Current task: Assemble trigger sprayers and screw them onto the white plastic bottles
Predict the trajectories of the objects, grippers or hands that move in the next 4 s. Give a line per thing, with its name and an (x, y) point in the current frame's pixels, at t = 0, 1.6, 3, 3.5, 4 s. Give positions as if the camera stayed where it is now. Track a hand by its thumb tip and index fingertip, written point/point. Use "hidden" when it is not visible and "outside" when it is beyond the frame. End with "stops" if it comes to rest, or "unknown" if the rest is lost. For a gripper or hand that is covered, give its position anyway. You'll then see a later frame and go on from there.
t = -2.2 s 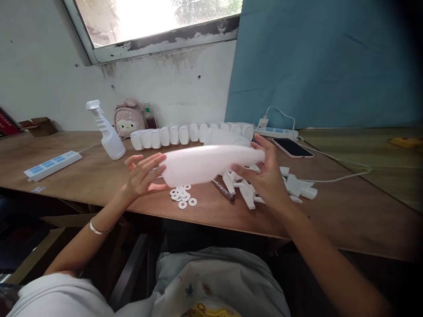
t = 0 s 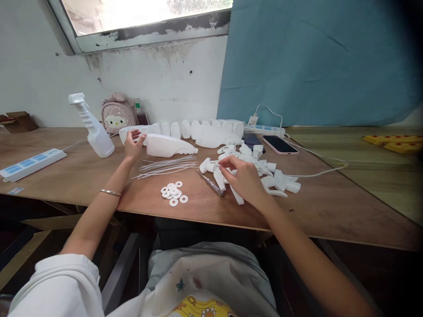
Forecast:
white plastic bottle: (124, 135) (124, 135) (104, 154) (121, 165) (182, 147)
right hand: (222, 167)/(219, 167) (220, 170)/(217, 169) (220, 169)/(218, 167) (217, 171)/(216, 166) (220, 160)/(226, 151)

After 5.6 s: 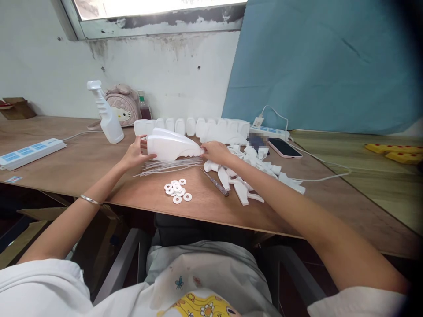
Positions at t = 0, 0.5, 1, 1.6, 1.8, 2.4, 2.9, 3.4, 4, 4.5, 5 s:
white trigger sprayer head: (224, 179) (224, 179) (224, 178) (218, 164) (199, 163) (197, 163) (197, 164) (197, 164) (200, 162) (201, 163) (202, 155)
white ring washer: hidden hidden hidden hidden (174, 180) (200, 150) (199, 157) (201, 160) hidden hidden (202, 153)
left hand: (157, 156)/(148, 137) (155, 158)/(154, 156) (174, 186)/(176, 183) (176, 181)/(177, 181) (176, 178)/(178, 180) (198, 152)/(197, 151) (200, 161)/(196, 159) (204, 164)/(200, 160) (200, 169)/(198, 163) (200, 166)/(195, 164) (206, 161)/(203, 156)
right hand: (202, 155)/(201, 150) (232, 171)/(231, 165) (236, 183)/(231, 174) (223, 167)/(216, 160) (207, 169)/(195, 161) (198, 168)/(199, 157) (199, 169)/(200, 157) (199, 168)/(203, 159) (198, 167)/(202, 164) (196, 166)/(201, 165) (203, 159)/(208, 147)

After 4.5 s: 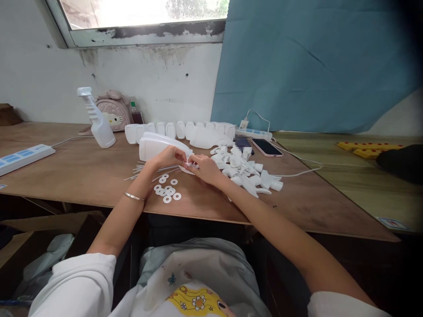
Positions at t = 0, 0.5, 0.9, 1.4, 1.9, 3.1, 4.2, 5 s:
white trigger sprayer head: (190, 164) (190, 156) (194, 151) (197, 152) (196, 151) (193, 152) (196, 149) (193, 152)
white ring washer: hidden (190, 154) (193, 148) (197, 148) (196, 146) (193, 148) (196, 146) (193, 148)
thin white dip tube: hidden hidden hidden hidden hidden (181, 170) (177, 137) (154, 116)
left hand: (188, 166)/(184, 165) (193, 161)/(191, 156) (194, 153)/(194, 151) (195, 154)/(195, 153) (182, 143)/(183, 137) (182, 176)/(175, 173) (181, 144)/(180, 144) (179, 133)/(177, 132)
right hand: (185, 166)/(190, 165) (191, 160)/(195, 149) (193, 156)/(197, 145) (193, 155)/(197, 148) (194, 153)/(197, 147) (194, 155)/(195, 149) (193, 153)/(199, 147) (192, 156)/(196, 150)

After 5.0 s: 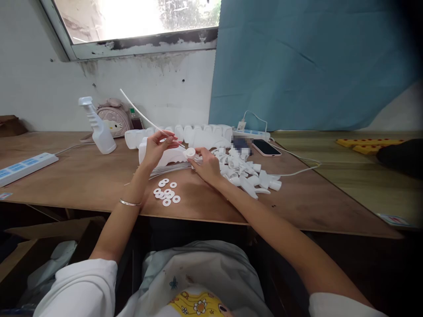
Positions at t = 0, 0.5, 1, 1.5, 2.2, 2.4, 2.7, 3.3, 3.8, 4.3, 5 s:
white trigger sprayer head: (191, 155) (189, 156) (186, 160) (186, 159) (187, 157) (187, 157) (187, 157) (187, 157) (186, 158) (186, 161) (197, 146)
thin white dip tube: (151, 122) (157, 120) (164, 119) (162, 122) (154, 122) (155, 121) (155, 122) (152, 124) (160, 122) (158, 129) (157, 100)
left hand: (176, 138)/(174, 137) (185, 145)/(181, 145) (189, 154)/(184, 151) (189, 153)/(184, 150) (186, 150)/(180, 147) (186, 150)/(181, 147) (188, 152)/(182, 148) (188, 150)/(183, 148) (188, 153)/(184, 150) (187, 155)/(184, 154) (182, 143)/(177, 135)
right hand: (190, 159)/(193, 153) (188, 160)/(192, 154) (187, 165)/(189, 159) (187, 163)/(188, 156) (187, 161)/(189, 155) (187, 162)/(189, 155) (187, 162)/(189, 155) (187, 162)/(189, 155) (187, 164)/(188, 157) (188, 165)/(188, 159) (195, 147)/(203, 141)

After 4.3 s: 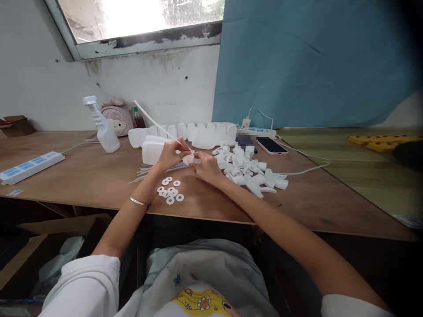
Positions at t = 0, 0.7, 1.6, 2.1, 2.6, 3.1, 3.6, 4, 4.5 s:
white plastic bottle: (153, 153) (153, 153) (164, 154) (153, 126) (155, 129) (157, 132) (170, 138) stops
white trigger sprayer head: (190, 159) (201, 144) (232, 129) (272, 128) (264, 129) (252, 130) (236, 135) (222, 139) (217, 143)
thin white dip tube: (161, 128) (159, 97) (197, 134) (231, 110) (219, 120) (213, 125) hidden hidden hidden
left hand: (191, 153)/(187, 152) (186, 141)/(180, 133) (152, 155)/(144, 147) (130, 117)/(132, 126) unknown
right hand: (191, 163)/(192, 157) (199, 145)/(207, 139) (231, 128)/(236, 126) (279, 127)/(275, 127) (272, 127)/(268, 127) (253, 125)/(251, 128) unknown

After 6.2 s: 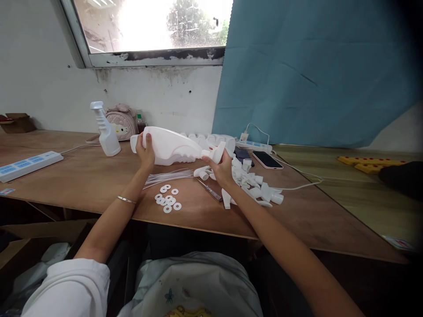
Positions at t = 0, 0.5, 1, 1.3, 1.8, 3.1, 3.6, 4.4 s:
white plastic bottle: (169, 146) (169, 146) (168, 145) (169, 146) (171, 142) (159, 160) (190, 180) (195, 194)
white trigger sprayer head: (217, 153) (217, 152) (217, 152) (217, 152) (218, 151) (162, 110) (163, 117) (166, 134)
left hand: (148, 134)/(149, 133) (148, 134)/(149, 133) (145, 134)/(145, 130) (146, 134)/(147, 131) (183, 150)/(175, 128) (175, 137)/(166, 125) (187, 130)/(191, 132) (187, 158)/(189, 162)
right hand: (203, 155)/(210, 149) (203, 155)/(204, 157) (204, 153)/(205, 160) (211, 148)/(208, 163) (213, 146)/(208, 162) (197, 160)/(199, 157) (190, 178)/(186, 167) (201, 187)/(186, 181)

